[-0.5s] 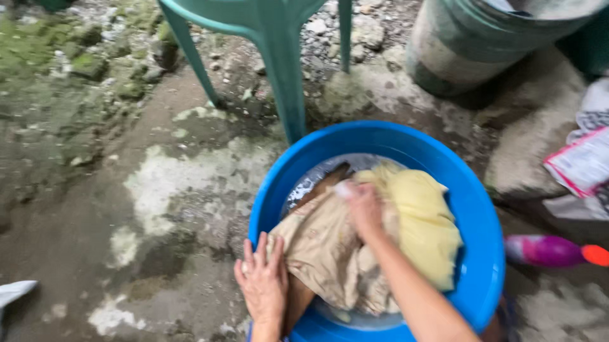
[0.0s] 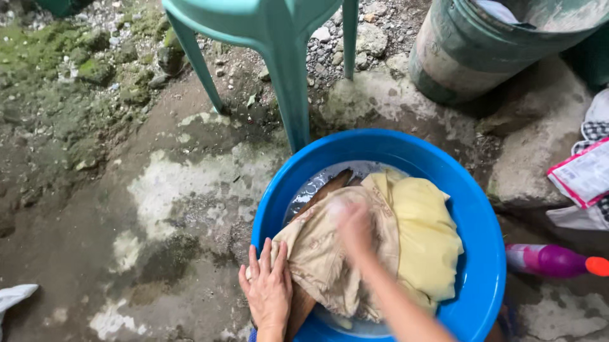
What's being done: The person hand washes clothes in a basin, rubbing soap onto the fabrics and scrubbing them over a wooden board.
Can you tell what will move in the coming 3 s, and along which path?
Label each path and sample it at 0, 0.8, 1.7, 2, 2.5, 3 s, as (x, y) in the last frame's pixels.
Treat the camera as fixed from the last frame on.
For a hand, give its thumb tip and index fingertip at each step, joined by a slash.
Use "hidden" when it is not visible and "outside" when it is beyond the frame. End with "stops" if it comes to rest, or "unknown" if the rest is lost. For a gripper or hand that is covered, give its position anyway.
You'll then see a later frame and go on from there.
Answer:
white soap bar: (338, 209) (385, 222) (419, 164) (359, 297) (280, 266) (311, 245)
beige patterned garment: (328, 249) (331, 252) (350, 234) (353, 227) (341, 213) (332, 211)
left hand: (285, 269)/(281, 243) (339, 308)/(308, 296) (273, 259)/(266, 244) (279, 268)/(265, 249) stops
right hand: (340, 217)/(344, 215) (385, 235)/(391, 216) (415, 180)/(436, 157) (366, 300)/(359, 280) (288, 276)/(292, 266) (323, 246)/(322, 238)

